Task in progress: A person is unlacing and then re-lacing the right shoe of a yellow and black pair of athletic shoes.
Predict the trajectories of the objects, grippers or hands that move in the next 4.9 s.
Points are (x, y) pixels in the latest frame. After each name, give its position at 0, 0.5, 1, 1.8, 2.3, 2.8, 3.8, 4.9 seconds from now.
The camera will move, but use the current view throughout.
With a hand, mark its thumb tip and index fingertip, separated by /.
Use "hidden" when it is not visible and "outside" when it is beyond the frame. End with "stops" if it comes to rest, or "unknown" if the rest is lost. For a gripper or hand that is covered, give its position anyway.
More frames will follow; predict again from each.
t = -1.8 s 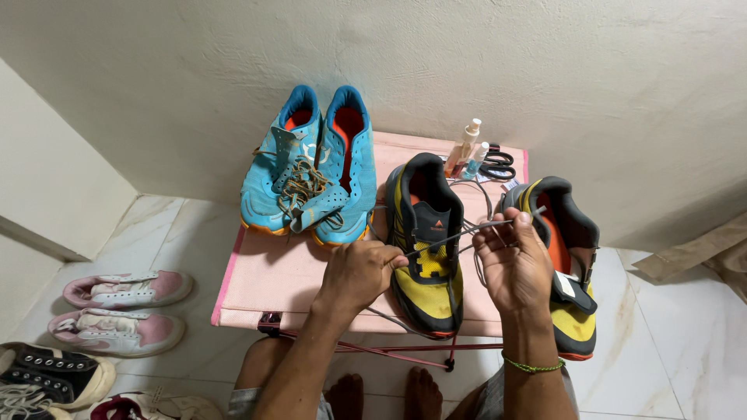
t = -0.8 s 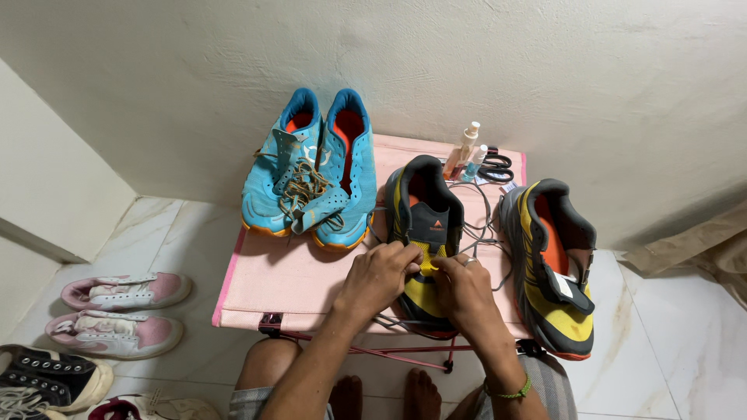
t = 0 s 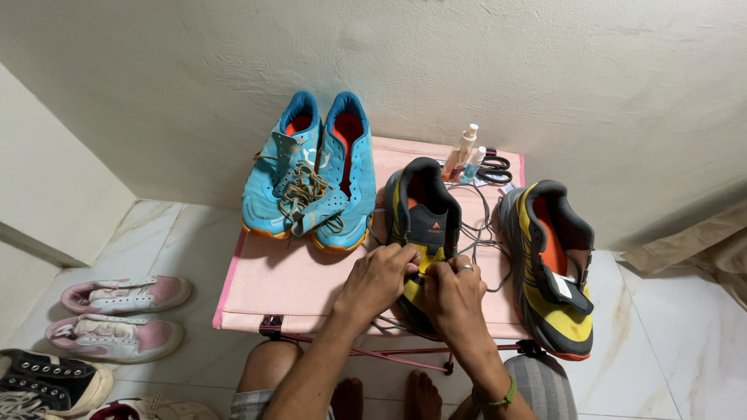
gray shoelace: (469, 244) (468, 244) (469, 243) (468, 243) (469, 243) (467, 242) (468, 243) (448, 246)
left hand: (417, 264)/(412, 267) (416, 263)/(411, 265) (416, 261)/(413, 265) (409, 267)/(412, 264) (410, 268)/(414, 265) (403, 267)/(418, 262) (406, 274)/(419, 257) (423, 250)/(398, 249)
right hand: (429, 279)/(430, 277) (428, 278)/(430, 276) (426, 277)/(428, 276) (420, 278)/(423, 280) (424, 280)/(424, 278) (417, 274)/(417, 271) (421, 260)/(419, 258) (451, 248)/(453, 254)

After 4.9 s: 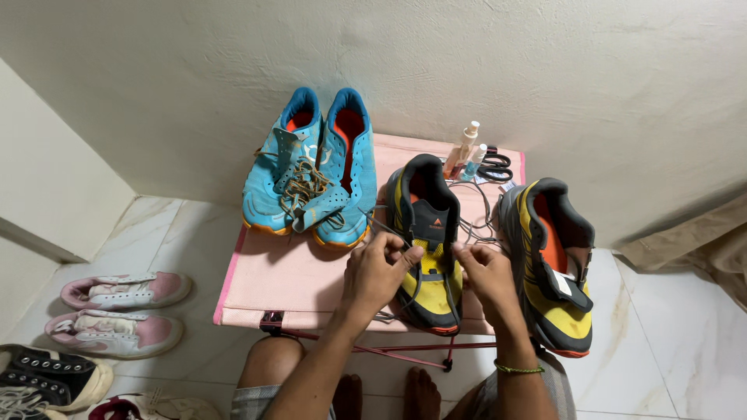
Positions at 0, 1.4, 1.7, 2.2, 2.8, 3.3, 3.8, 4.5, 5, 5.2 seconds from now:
gray shoelace: (449, 243) (444, 230) (444, 225) (434, 238) (436, 223) (433, 226) (435, 224) (433, 223) (447, 223) (446, 224)
left hand: (425, 246)/(399, 246) (432, 240)/(446, 230) (432, 242)/(450, 226) (424, 235)/(405, 231) (434, 234)/(434, 247) (443, 229)/(439, 237) (429, 255)/(435, 256) (440, 229)/(438, 246) (446, 268)/(449, 230) (435, 254)/(444, 242)
right hand: (452, 245)/(454, 251) (448, 244)/(451, 241) (435, 249)/(432, 242) (429, 240)/(427, 234) (444, 222)/(442, 210) (424, 245)/(431, 253) (430, 235)/(428, 235) (427, 253)/(437, 219) (434, 242)/(443, 223) (433, 242)/(442, 224)

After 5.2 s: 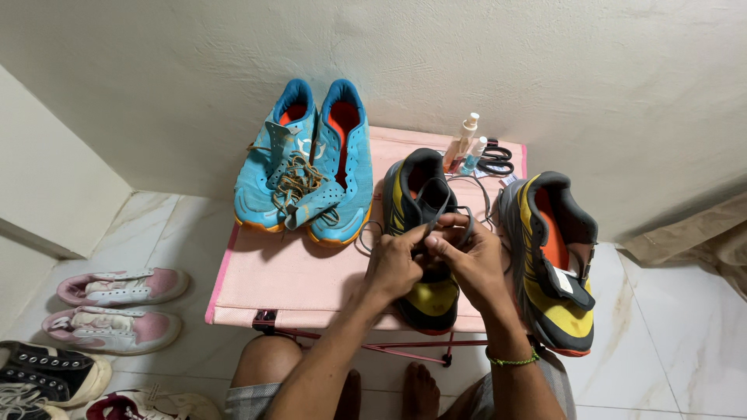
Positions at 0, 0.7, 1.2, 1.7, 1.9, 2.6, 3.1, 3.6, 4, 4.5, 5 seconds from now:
gray shoelace: (444, 222) (447, 233) (441, 234) (439, 236) (439, 237) (443, 234) (443, 238) (442, 228) (435, 227) (437, 228) (444, 220)
left hand: (432, 253)/(441, 240) (438, 259)/(436, 223) (417, 292)/(390, 279) (405, 272)/(390, 275) (424, 321)/(409, 268) (402, 271)/(402, 215) (405, 272)/(396, 239) (429, 247)/(424, 244) (432, 238)/(433, 234) (447, 228)/(446, 226) (441, 241)/(443, 233)
right hand: (430, 240)/(440, 221) (457, 305)/(460, 304) (461, 290)/(459, 293) (457, 281)/(455, 286) (457, 283)/(452, 283) (467, 258)/(476, 234) (458, 272)/(464, 257) (438, 243)/(447, 241) (438, 239)/(443, 227) (427, 250)/(427, 243) (442, 220)/(437, 220)

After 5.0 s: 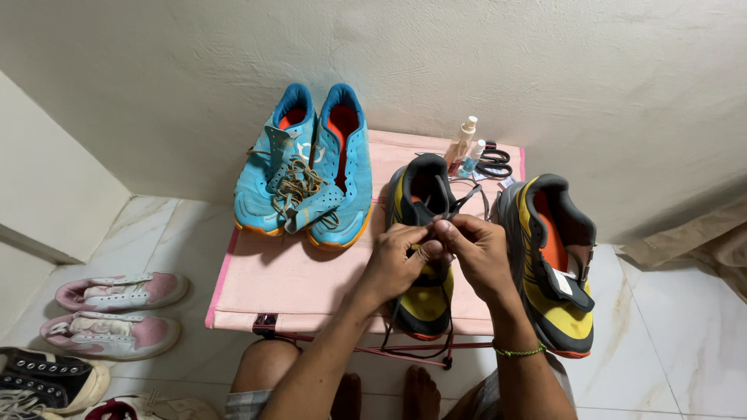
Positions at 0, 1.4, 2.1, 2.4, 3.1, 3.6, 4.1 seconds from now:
gray shoelace: (442, 222) (440, 221) (438, 230) (434, 227) (443, 235) stops
left hand: (439, 243)/(441, 235) (427, 250)/(431, 260) (442, 250)/(434, 228) (425, 254)/(432, 252) (439, 249)/(423, 268) (439, 253)/(427, 261) (436, 243)/(431, 234)
right hand: (441, 222)/(435, 222) (436, 231)/(441, 210) (433, 239)/(429, 234) (431, 233)/(427, 223) (433, 296)/(465, 257) (454, 310)/(457, 296) (417, 295)/(444, 269)

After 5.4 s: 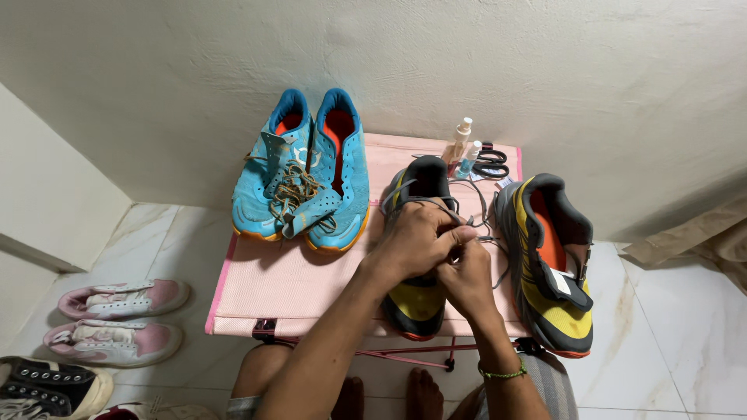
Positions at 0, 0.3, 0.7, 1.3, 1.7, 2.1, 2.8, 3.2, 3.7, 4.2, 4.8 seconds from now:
gray shoelace: (455, 224) (449, 220) (446, 197) (442, 204) (439, 210) (446, 215) (441, 235) (438, 225) (434, 229) stops
left hand: (470, 230)/(466, 228) (455, 212)/(449, 214) (455, 192)/(448, 193) (431, 223)/(443, 201) (463, 226)/(467, 210) (434, 217)/(422, 221) (431, 249)/(429, 237) (427, 254)/(404, 209) (403, 248)/(408, 233) (356, 222)/(364, 212) (410, 262)/(420, 253)
right hand: (440, 253)/(448, 251) (437, 236)/(459, 236) (428, 228)/(437, 219) (442, 207)/(434, 207) (437, 235)/(420, 226) (465, 210)/(451, 209) (459, 217)/(436, 220) (461, 221)/(431, 237) (475, 214)/(445, 230) (521, 208)/(511, 207) (451, 246)/(459, 233)

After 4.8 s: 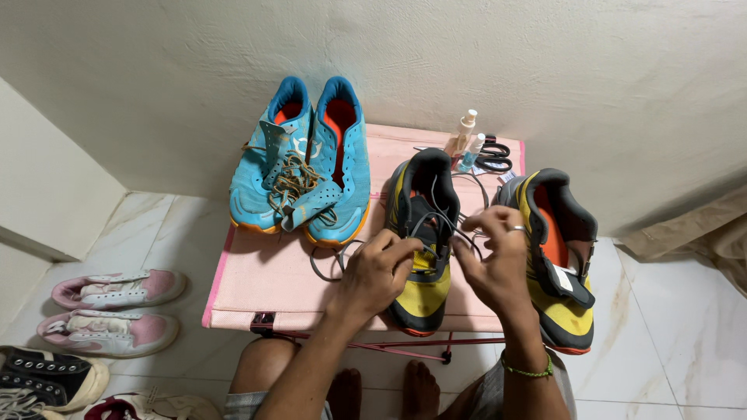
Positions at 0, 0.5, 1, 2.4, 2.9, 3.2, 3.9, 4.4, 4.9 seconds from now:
left hand: (412, 257)/(422, 247) (417, 258)/(415, 253) (416, 264)/(416, 258) (398, 246)/(394, 249) (418, 264)/(406, 244) (399, 248)/(398, 242) (405, 253)/(404, 248) (434, 260)/(422, 217) (380, 227)/(382, 211)
right hand: (453, 241)/(462, 228) (432, 281)/(424, 267) (431, 276)/(426, 275) (430, 264)/(432, 248) (424, 266)/(427, 246) (454, 251)/(449, 234) (423, 245)/(423, 239) (437, 245)/(439, 230) (477, 228)/(482, 214)

